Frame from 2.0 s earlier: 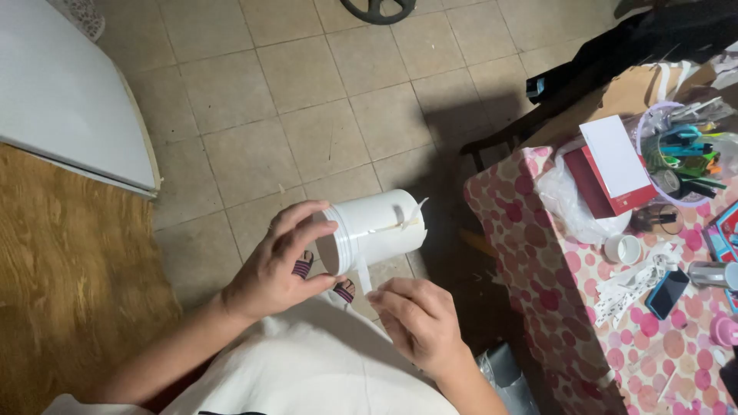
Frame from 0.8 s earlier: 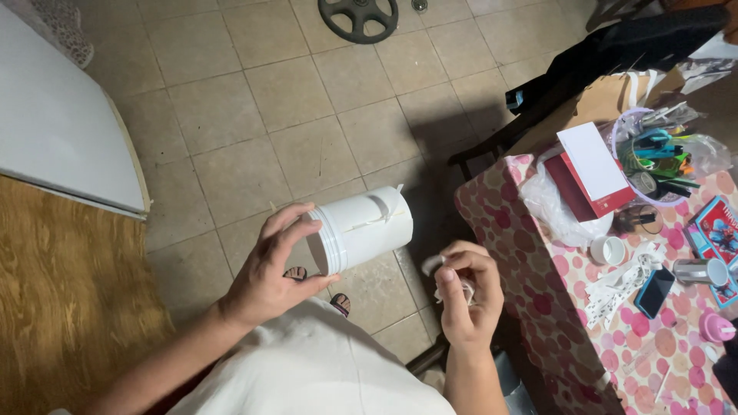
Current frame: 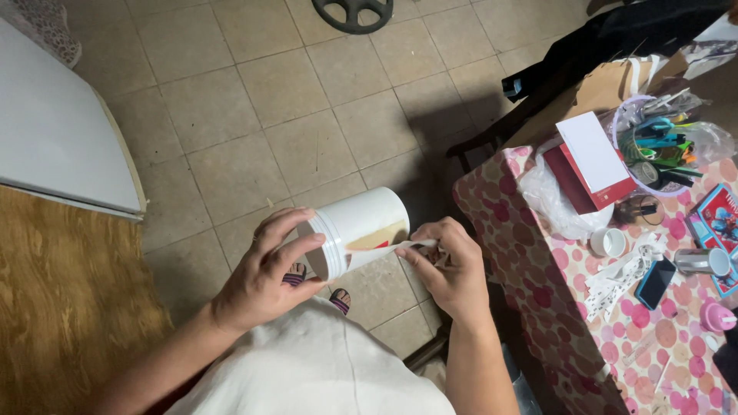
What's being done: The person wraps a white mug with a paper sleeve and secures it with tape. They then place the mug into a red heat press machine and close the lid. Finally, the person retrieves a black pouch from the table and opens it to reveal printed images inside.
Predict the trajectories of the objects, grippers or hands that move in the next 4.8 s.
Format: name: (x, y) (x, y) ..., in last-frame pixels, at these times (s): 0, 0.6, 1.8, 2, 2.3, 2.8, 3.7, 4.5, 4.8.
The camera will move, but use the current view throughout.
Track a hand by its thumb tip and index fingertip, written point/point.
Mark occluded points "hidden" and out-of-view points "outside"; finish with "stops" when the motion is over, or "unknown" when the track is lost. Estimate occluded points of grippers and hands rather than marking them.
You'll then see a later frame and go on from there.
white mug with paper sleeve: (355, 231) (354, 225) (358, 249) (358, 249) (356, 252) (356, 248) (356, 241) (373, 242) (386, 251)
crumpled white tape scraps: (439, 254) (422, 295) (435, 257) (433, 259) (430, 261) hidden hidden (450, 294) (448, 301)
left hand: (326, 275)/(327, 236) (325, 272)/(304, 206) (331, 292)/(327, 235) (328, 292)/(337, 256) (326, 289)/(351, 283) (323, 284)/(343, 271) (328, 284)/(343, 263) (345, 282)/(343, 234) (359, 290)/(360, 233)
right hand: (398, 249)/(410, 238) (414, 263)/(416, 271) (397, 245)/(412, 242) (394, 249)/(408, 247) (388, 253)/(401, 251) (372, 279)/(365, 256) (408, 258)/(414, 228) (416, 284)/(423, 254) (410, 294)/(410, 291)

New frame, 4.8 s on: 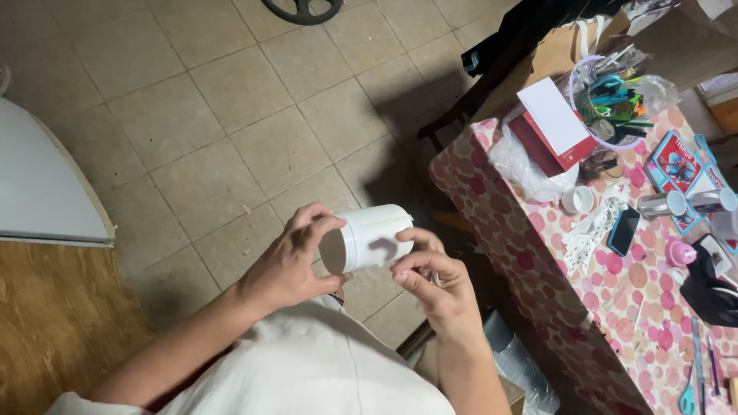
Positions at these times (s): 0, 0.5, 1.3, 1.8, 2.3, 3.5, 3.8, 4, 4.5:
white mug with paper sleeve: (367, 239) (373, 242) (372, 248) (381, 265) (380, 245) (357, 219) (283, 241) (197, 277) outside
crumpled white tape scraps: (434, 278) (421, 257) (416, 253) hidden hidden (449, 266) (372, 247) (281, 247) (35, 270)
left hand: (346, 281)/(339, 225) (352, 279)/(357, 222) (353, 283)/(360, 231) (355, 296)/(368, 264) (356, 288)/(348, 237) (331, 271)/(317, 227) (268, 289)/(260, 278) (194, 323)/(179, 325) outside
right hand: (396, 277)/(395, 274) (378, 257)/(380, 245) (371, 250)/(376, 238) (401, 231)/(400, 220) (381, 268)/(378, 262) (426, 246)/(424, 233) (343, 232)/(331, 192) (259, 240)/(233, 214) outside

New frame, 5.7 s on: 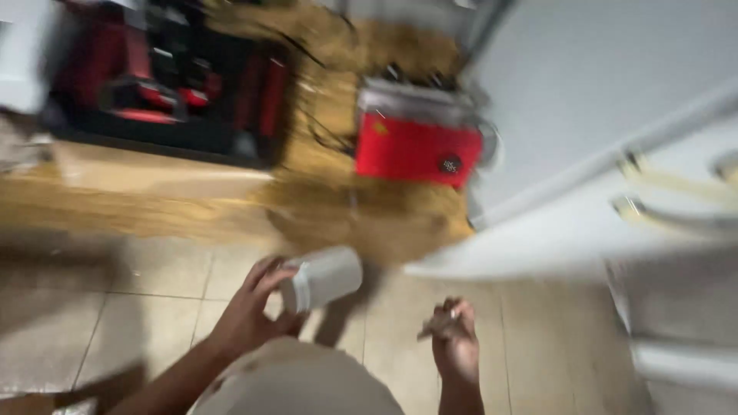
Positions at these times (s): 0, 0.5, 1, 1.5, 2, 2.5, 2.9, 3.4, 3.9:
white mug with paper sleeve: (322, 279) outside outside outside outside outside outside outside outside
crumpled white tape scraps: (439, 325) (296, 300) outside outside outside outside outside stops
left hand: (298, 310)/(294, 273) outside outside outside outside outside outside unknown
right hand: (437, 327)/(453, 317) (290, 299)/(276, 281) outside outside outside outside unknown

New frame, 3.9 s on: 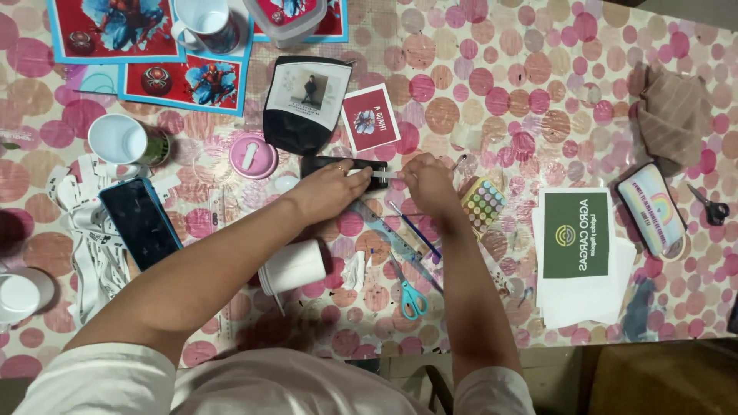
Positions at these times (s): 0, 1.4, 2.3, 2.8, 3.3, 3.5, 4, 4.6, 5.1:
strip of white tape: (390, 175) (396, 174) (312, 284) (280, 285) (277, 274) (279, 273) (283, 272) hidden hidden
left hand: (352, 191)/(368, 181) (350, 185)/(344, 172) (306, 280)/(310, 276) (278, 275)/(280, 273) (274, 261)/(284, 250) (274, 261)/(283, 245) (278, 265)/(287, 240) (330, 187)/(342, 180) (359, 195)/(363, 176)
right hand: (400, 176)/(404, 180) (411, 173)/(420, 175) (317, 295)/(315, 293) (287, 294)/(288, 297) (288, 287)/(310, 284) (289, 286)/(308, 286) (286, 290)/(307, 298) (368, 173)/(373, 165) (410, 176)/(408, 184)

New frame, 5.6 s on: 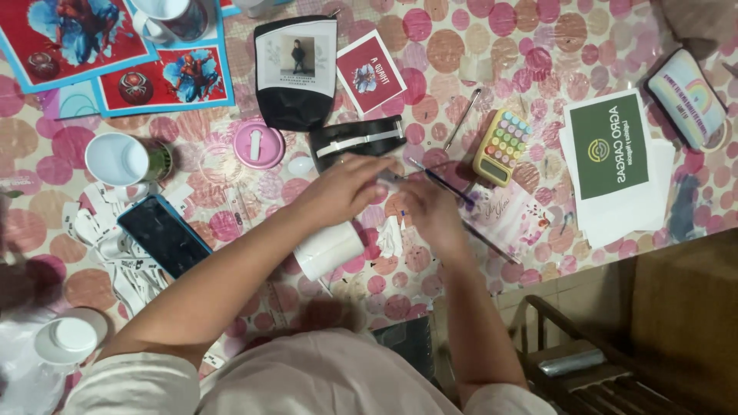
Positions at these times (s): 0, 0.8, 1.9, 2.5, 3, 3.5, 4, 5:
white mug with paper sleeve: (329, 249) (329, 249) (328, 248) (330, 247) (266, 271) outside outside outside
strip of white tape: (392, 178) (348, 244) (341, 243) hidden hidden hidden hidden hidden
left hand: (385, 190)/(394, 163) (334, 247)/(340, 241) (331, 237)/(331, 223) (285, 252)/(295, 258) (240, 302)/(248, 305) outside outside outside
right hand: (399, 190)/(393, 186) (347, 258)/(348, 255) (338, 257)/(362, 264) (373, 261)/(381, 275) (266, 344)/(254, 340) outside outside outside

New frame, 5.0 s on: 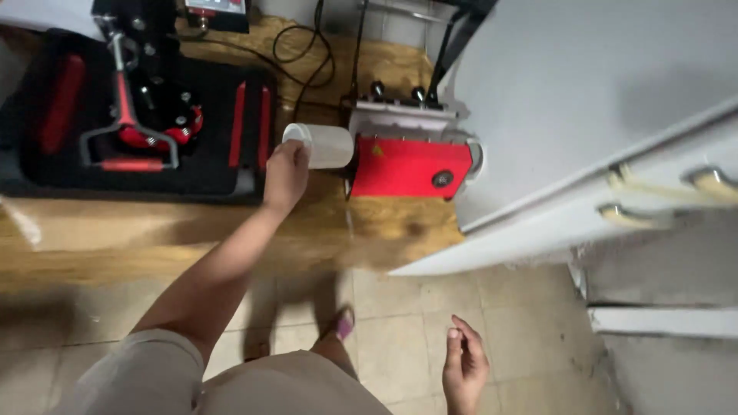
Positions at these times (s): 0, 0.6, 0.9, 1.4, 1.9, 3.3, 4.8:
white mug with paper sleeve: (319, 146) (338, 123) (333, 128) (353, 128) (369, 127) (371, 136) (365, 131)
red mug heat press with black lever: (409, 148) (409, 148) (409, 148) (409, 148) (407, 151) (409, 132) (407, 143)
left hand: (303, 150)/(305, 153) (316, 130)/(317, 135) (311, 137)/(314, 136) (331, 136)/(334, 135) (348, 140)/(351, 144) (351, 142)/(352, 140) (342, 196)/(344, 199)
right hand: (455, 335)/(456, 322) (485, 115)/(481, 108) (465, 65)/(461, 58) (445, 1)/outside outside (435, 58)/(442, 48) (428, 210)/(444, 188)

